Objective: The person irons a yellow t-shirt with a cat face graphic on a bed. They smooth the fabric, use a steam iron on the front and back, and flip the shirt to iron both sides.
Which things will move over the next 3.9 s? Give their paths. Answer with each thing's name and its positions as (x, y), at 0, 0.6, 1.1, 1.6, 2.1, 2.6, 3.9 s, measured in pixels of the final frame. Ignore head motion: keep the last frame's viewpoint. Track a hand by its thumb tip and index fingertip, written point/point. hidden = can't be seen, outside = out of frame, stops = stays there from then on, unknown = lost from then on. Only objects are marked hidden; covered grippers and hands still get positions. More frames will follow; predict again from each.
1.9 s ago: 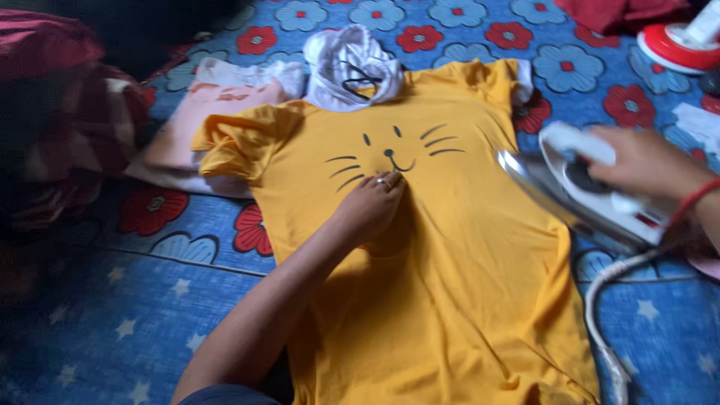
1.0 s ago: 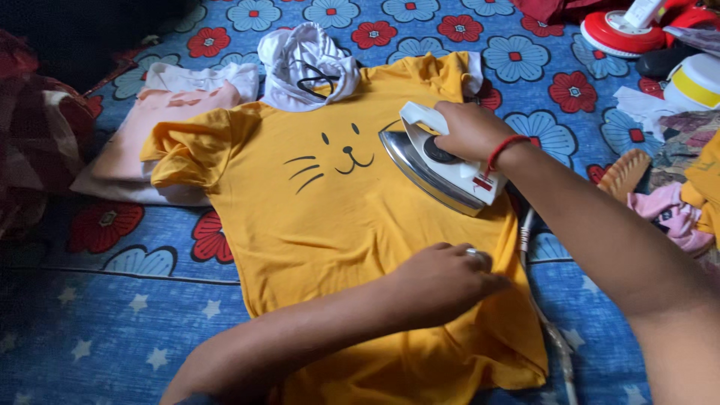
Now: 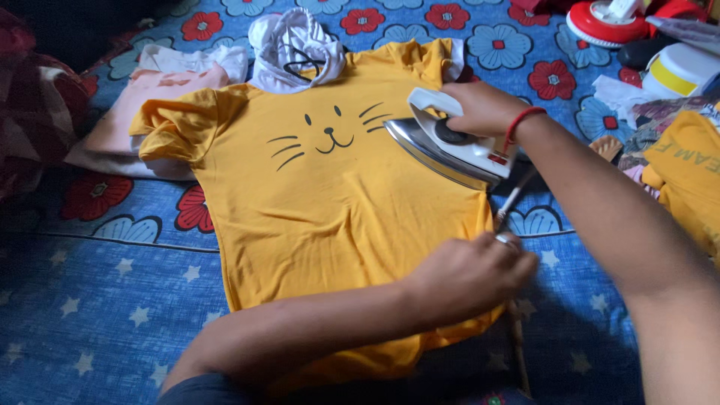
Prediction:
white and steel clothes iron: (448, 139) (425, 139) (407, 175) (379, 184) (341, 194) (312, 207) (298, 258)
yellow cat-face t-shirt: (351, 200) (354, 208) (340, 222) stops
left hand: (512, 293)/(515, 264) (587, 328)/(596, 317) (442, 268)/(461, 255) (327, 258)/(325, 243) (312, 274)/(304, 270) (234, 199)/(231, 194) (237, 189)/(244, 176)
right hand: (450, 124)/(444, 105) (429, 123)/(422, 99) (408, 154)/(394, 134) (378, 159)/(368, 147) (338, 170)/(333, 158) (307, 183)/(301, 174) (292, 230)/(285, 224)

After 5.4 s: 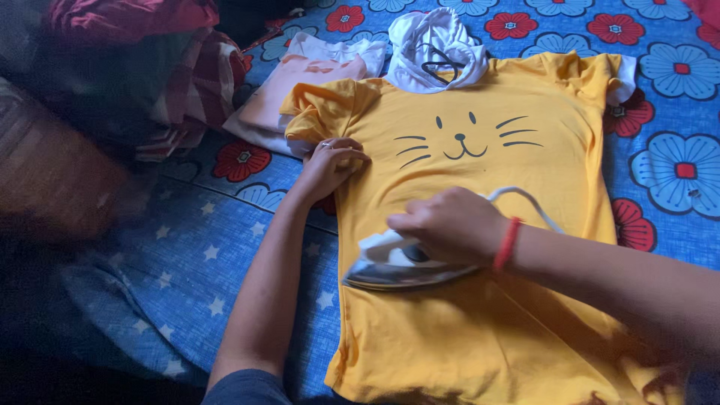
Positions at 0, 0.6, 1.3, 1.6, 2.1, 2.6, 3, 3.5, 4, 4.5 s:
white and steel clothes iron: (412, 260) (412, 272) (441, 205) (497, 241) (572, 175) (494, 160) (489, 160) (586, 149) (595, 135) (531, 154)
left hand: (355, 171)/(366, 160) (351, 177)/(364, 162) (353, 174)/(365, 158) (353, 174)/(365, 158) (438, 217)/(455, 208) (507, 313)/(539, 276) (503, 313)/(537, 276) (503, 309)/(537, 271) (501, 309)/(536, 272) (503, 314)/(536, 277)
right hand: (412, 235)/(409, 227) (416, 247)/(412, 239) (443, 182)/(437, 170) (503, 213)/(487, 199) (595, 147)/(597, 133) (505, 142)/(499, 127) (474, 144)/(479, 125) (586, 115)/(609, 100) (594, 105)/(612, 91) (522, 134)/(526, 112)

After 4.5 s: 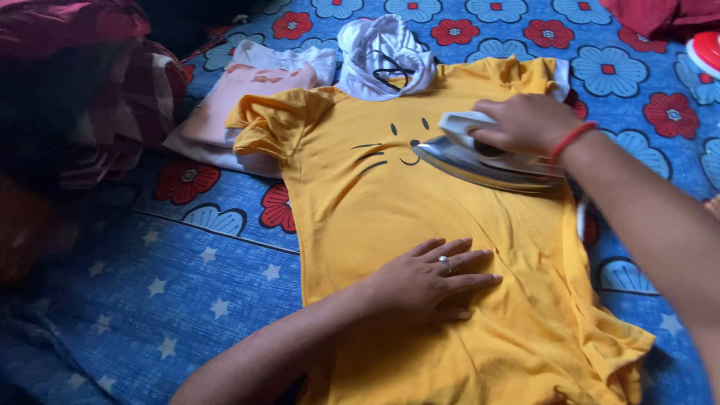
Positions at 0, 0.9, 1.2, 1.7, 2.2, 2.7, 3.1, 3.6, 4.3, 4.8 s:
white and steel clothes iron: (486, 155) (396, 134) (400, 153) (369, 146) (369, 159) (348, 178) (355, 194) (337, 203) (400, 175) (381, 145)
left hand: (469, 318)/(498, 278) (445, 281)/(458, 262) (395, 233)/(389, 216) (401, 248)/(395, 228) (393, 239)/(387, 228) (402, 257)/(393, 233) (402, 260)/(393, 238) (409, 274)/(399, 256) (408, 263)/(397, 244) (407, 262)/(398, 241)
right hand: (477, 137)/(479, 115) (378, 106)/(389, 93) (381, 134)/(387, 120) (349, 117)/(362, 106) (361, 141)/(356, 127) (340, 161)/(333, 149) (353, 182)/(336, 170) (331, 188)/(319, 179) (397, 152)/(396, 144) (378, 119)/(373, 106)

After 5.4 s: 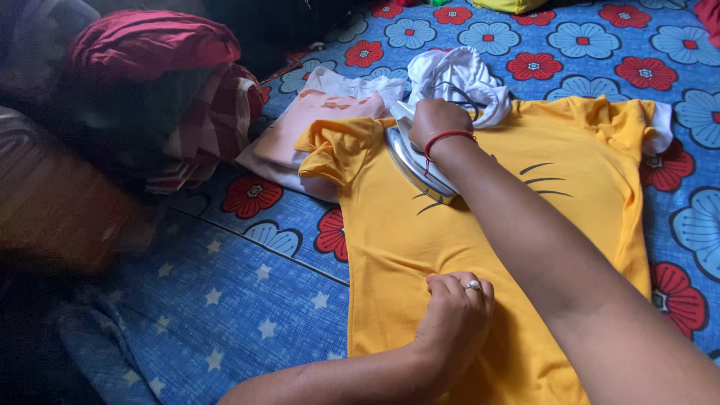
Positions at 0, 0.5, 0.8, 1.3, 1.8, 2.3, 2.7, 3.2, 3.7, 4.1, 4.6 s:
white and steel clothes iron: (419, 158) (418, 154) (431, 166) (507, 179) (628, 190) (652, 236) outside outside outside stops
yellow cat-face t-shirt: (478, 242) (478, 242) (478, 242) (478, 242) (478, 242) (478, 242) (478, 242) (478, 242) (478, 242) (478, 242) (490, 261)
left hand: (469, 302)/(461, 276) (458, 282)/(456, 279) (410, 219)/(405, 209) (403, 213)/(388, 187) (400, 214)/(385, 188) (398, 213)/(384, 186) (394, 215)/(386, 193) (396, 212)/(388, 191) (383, 209)/(381, 199) (357, 211)/(333, 213) (380, 219)/(370, 221)
right hand: (420, 128)/(424, 123) (418, 129)/(423, 123) (437, 140)/(437, 135) (505, 141)/(512, 133) (629, 159)/(641, 146) (630, 210)/(615, 193) (700, 171)/(705, 170) outside outside (622, 175)/(623, 166) (596, 197)/(612, 203)

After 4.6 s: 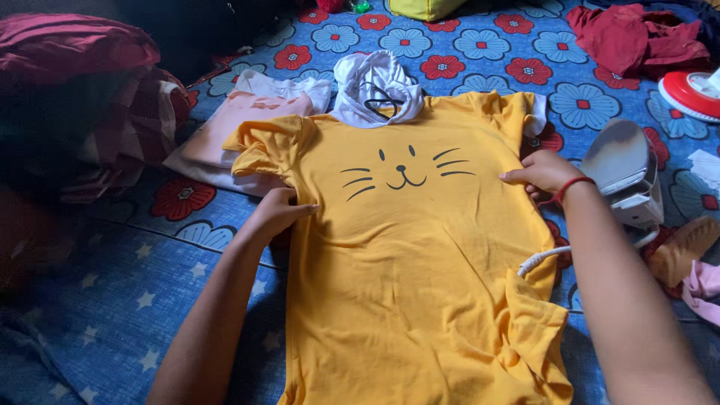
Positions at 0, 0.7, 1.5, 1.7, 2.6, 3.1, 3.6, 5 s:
yellow cat-face t-shirt: (414, 236) (402, 221) (404, 184) (404, 184) (404, 184) (404, 187) (401, 189) (417, 196)
left hand: (316, 207)/(308, 210) (280, 153)/(286, 154) (358, 180)/(347, 168) (405, 228)/(393, 206) (583, 376)/(586, 367) (510, 310)/(543, 297) (397, 279)/(405, 256) (280, 304)/(289, 280)
right hand: (501, 177)/(514, 181) (523, 123)/(515, 126) (492, 166)/(496, 137) (526, 205)/(521, 178) (592, 280)/(566, 251) (529, 252)/(523, 228) (542, 249)/(534, 231) (609, 259)/(595, 242)

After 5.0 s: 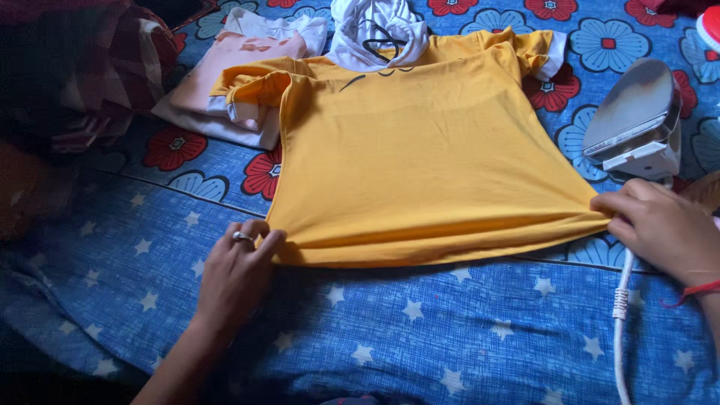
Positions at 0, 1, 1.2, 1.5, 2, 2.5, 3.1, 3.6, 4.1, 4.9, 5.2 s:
white and steel clothes iron: (634, 121) (634, 121) (634, 121) (634, 121) (634, 121) (634, 121) (634, 121) (634, 121) (634, 121) (633, 122) (571, 128)
left hand: (271, 260)/(278, 236) (405, 247)/(408, 237) (403, 258)/(410, 244) (408, 275)/(419, 257) (404, 285)/(416, 270) (428, 254)/(446, 215) (421, 317)/(459, 272) (468, 235)/(492, 188) (486, 237)/(504, 193) (451, 230)/(441, 170) (403, 222)/(386, 165)
right hand: (611, 220)/(598, 204) (482, 249)/(449, 225) (500, 253)/(478, 238) (501, 267)/(490, 247) (518, 269)/(501, 254) (468, 259)/(449, 233) (502, 307)/(469, 288) (700, 89)/(680, 94) (666, 125)/(665, 129) (662, 91)/(662, 89) (579, 103)/(581, 69)

